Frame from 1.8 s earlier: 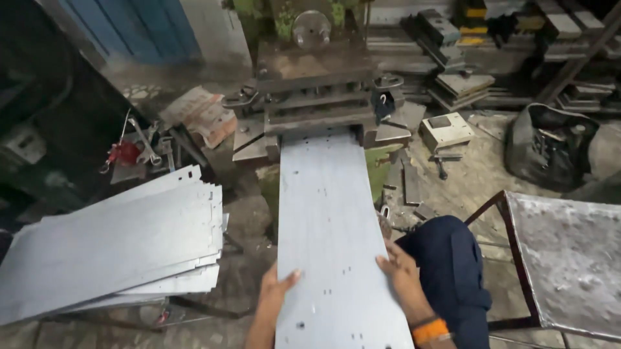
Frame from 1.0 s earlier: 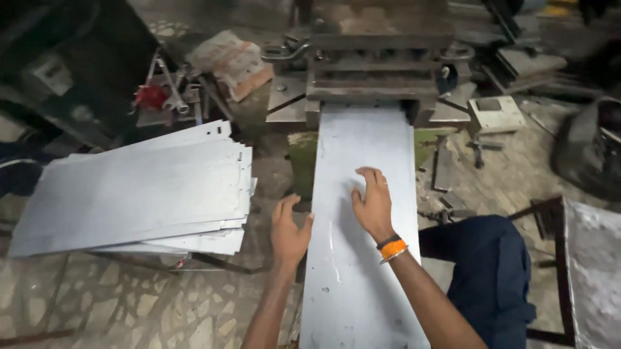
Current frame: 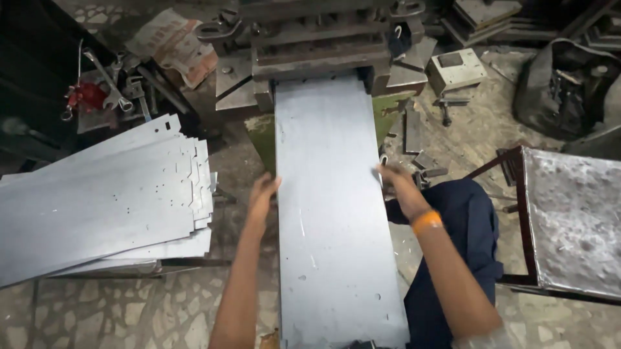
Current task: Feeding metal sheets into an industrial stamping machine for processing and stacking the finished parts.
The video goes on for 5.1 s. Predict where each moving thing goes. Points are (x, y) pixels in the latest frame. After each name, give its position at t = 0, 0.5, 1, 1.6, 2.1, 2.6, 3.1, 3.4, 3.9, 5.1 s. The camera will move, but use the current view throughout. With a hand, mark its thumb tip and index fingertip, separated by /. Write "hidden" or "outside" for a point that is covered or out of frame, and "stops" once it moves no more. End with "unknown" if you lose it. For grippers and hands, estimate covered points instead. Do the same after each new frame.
stack of punched metal sheets: (332, 202) (333, 209) (357, 223) (409, 222) (400, 214) (408, 222) (426, 246) (467, 249) (598, 234) (568, 246)
left hand: (281, 176)/(269, 176) (293, 306)/(293, 296) (316, 316)/(317, 309) (434, 330)/(429, 320) (431, 333)/(425, 323) (357, 150)/(344, 152) (367, 176)/(367, 176) (451, 178)/(441, 177) outside (555, 220)/(565, 201)
right hand: (376, 166)/(382, 166) (382, 291)/(387, 286) (435, 295)/(431, 294) (528, 261)/(531, 251) (515, 254)/(520, 270) (525, 255)/(523, 260) (589, 251)/(587, 271) outside outside outside

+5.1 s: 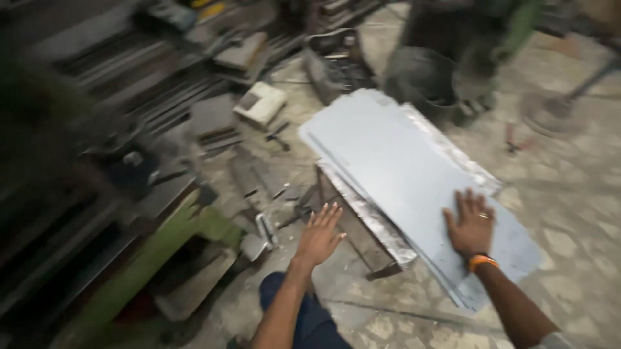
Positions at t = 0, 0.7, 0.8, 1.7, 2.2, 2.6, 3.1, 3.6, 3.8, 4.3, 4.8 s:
stack of punched metal sheets: (412, 189) (366, 135) stops
punched grey metal sheet: outside outside outside outside outside (169, 317) (118, 264) (120, 252) stops
left hand: (344, 234)/(341, 209) (128, 292)/(132, 290) outside/(56, 348) outside outside outside (41, 309)/(31, 304) (46, 284)/(41, 283) (47, 283)/(44, 282) stops
right hand: (444, 210)/(457, 193) (168, 291)/(167, 292) (133, 332)/(131, 335) outside outside (181, 287)/(181, 266) (98, 232)/(105, 218) (93, 216)/(105, 202) (93, 217)/(98, 206) (105, 211)/(107, 204) (119, 205)/(124, 195)

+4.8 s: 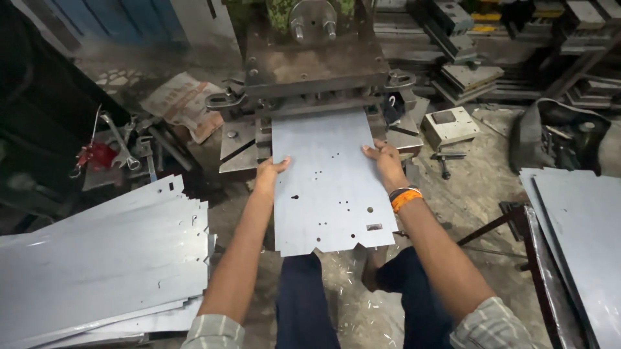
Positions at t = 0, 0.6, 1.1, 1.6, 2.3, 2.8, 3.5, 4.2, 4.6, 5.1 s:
punched grey metal sheet: (328, 173) (326, 170) (324, 171) (326, 171) (343, 272) (329, 272) (335, 302) stops
punched grey metal sheet: (102, 267) (102, 267) (102, 267) (102, 267) (102, 267) (102, 267) (102, 267) (137, 259) (244, 288) (305, 275)
left hand: (289, 161)/(283, 156) (288, 157)/(281, 152) (289, 158)/(279, 155) (290, 158)/(281, 154) (295, 269)/(292, 251) (283, 262)/(282, 257) (194, 247)/(166, 241) (121, 297)/(125, 296) (178, 323)/(179, 317) (273, 335)/(273, 317)
right hand: (369, 148)/(372, 143) (361, 145)/(370, 139) (361, 147)/(368, 141) (364, 148)/(368, 141) (383, 247)/(385, 235) (362, 242)/(364, 234) (235, 245)/(241, 227) (246, 266)/(233, 277) (334, 259)/(307, 269) (380, 312)/(374, 272)

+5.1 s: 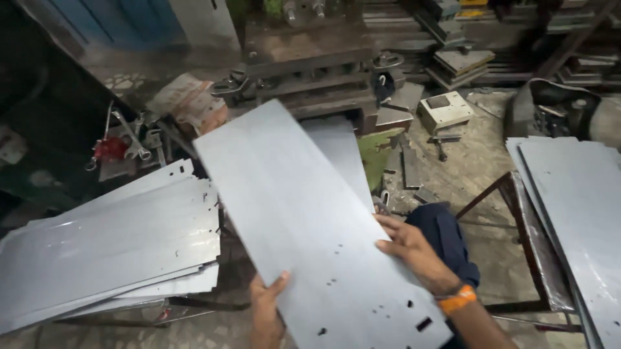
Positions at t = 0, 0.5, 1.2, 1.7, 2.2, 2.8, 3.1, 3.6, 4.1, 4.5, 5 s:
punched grey metal sheet: (310, 233) (343, 193) (330, 147) (333, 146) (332, 146) (332, 151) (330, 180) (335, 233) (325, 240) (322, 250) (324, 236)
left hand: (284, 278)/(283, 267) (289, 212)/(300, 208) (293, 136)/(288, 134) (297, 136)/(290, 133) (296, 136)/(290, 134) (295, 137)/(288, 135) (292, 174)/(287, 172) (288, 212)/(288, 208) (269, 226)/(267, 234) (289, 274)/(286, 266) (287, 243)/(278, 254)
right hand: (378, 248)/(373, 218) (398, 207)/(395, 189) (367, 129)/(367, 123) (370, 128)/(371, 124) (367, 129)/(369, 125) (367, 133)/(374, 125) (372, 167)/(378, 167) (370, 188)/(371, 186) (359, 210)/(374, 209) (359, 236)/(363, 233) (357, 210)/(361, 219)

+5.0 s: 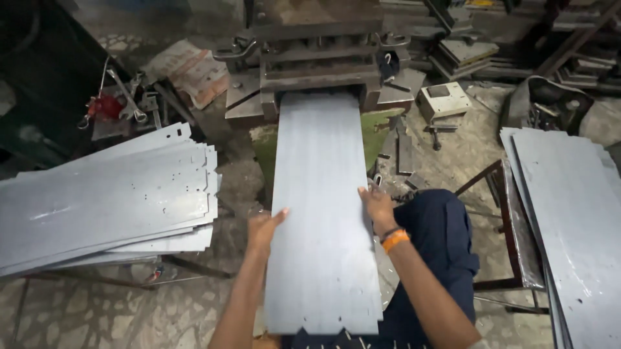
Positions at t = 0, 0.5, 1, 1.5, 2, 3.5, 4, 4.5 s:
punched grey metal sheet: (322, 208) (327, 203) (327, 202) (326, 203) (321, 227) stops
smudged grey metal sheet: (105, 204) (105, 204) (105, 204) (105, 204) (105, 204) (304, 181) (342, 163) (321, 117)
left hand: (284, 214)/(274, 224) (293, 216)/(291, 223) (293, 221)/(289, 232) (292, 244)/(286, 241) (228, 169)/(223, 169) (263, 207)/(261, 195) (284, 173)/(286, 168) (288, 105)/(282, 100)
right hand: (358, 184)/(361, 194) (362, 193)/(366, 201) (365, 198)/(366, 204) (364, 222)/(365, 226) (283, 172)/(284, 168) (353, 179)/(347, 164) (391, 160)/(388, 148) (360, 91)/(361, 88)

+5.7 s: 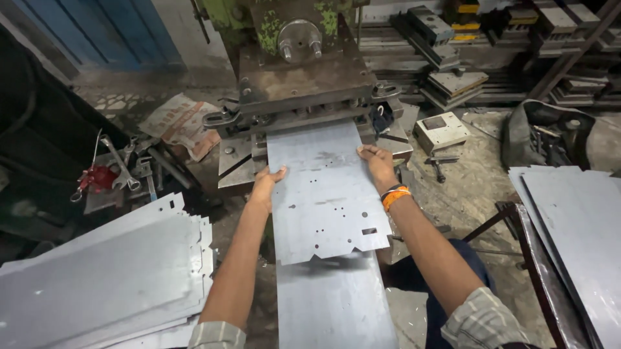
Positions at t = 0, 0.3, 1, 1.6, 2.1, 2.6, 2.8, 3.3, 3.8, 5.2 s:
smudged grey metal sheet: (323, 184) (323, 186) (319, 254) (321, 268) (328, 278) (317, 275) stops
punched grey metal sheet: hidden hidden hidden hidden hidden hidden hidden hidden (79, 289) (285, 280)
left hand: (284, 170)/(280, 164) (284, 170)/(280, 165) (274, 200)/(271, 201) (272, 220)/(255, 215) (283, 239)/(280, 235) (246, 237)/(245, 237) (196, 247)/(176, 258) (227, 253)/(218, 244) (172, 234)/(146, 239) (234, 299)/(236, 287)
right hand: (359, 150)/(358, 147) (357, 151)/(357, 148) (353, 192)/(358, 183) (349, 211)/(372, 186) (350, 218)/(358, 218) (322, 220)/(325, 204) (258, 248)/(257, 233) (233, 250)/(235, 255) (240, 239)/(249, 234) (340, 275)/(342, 254)

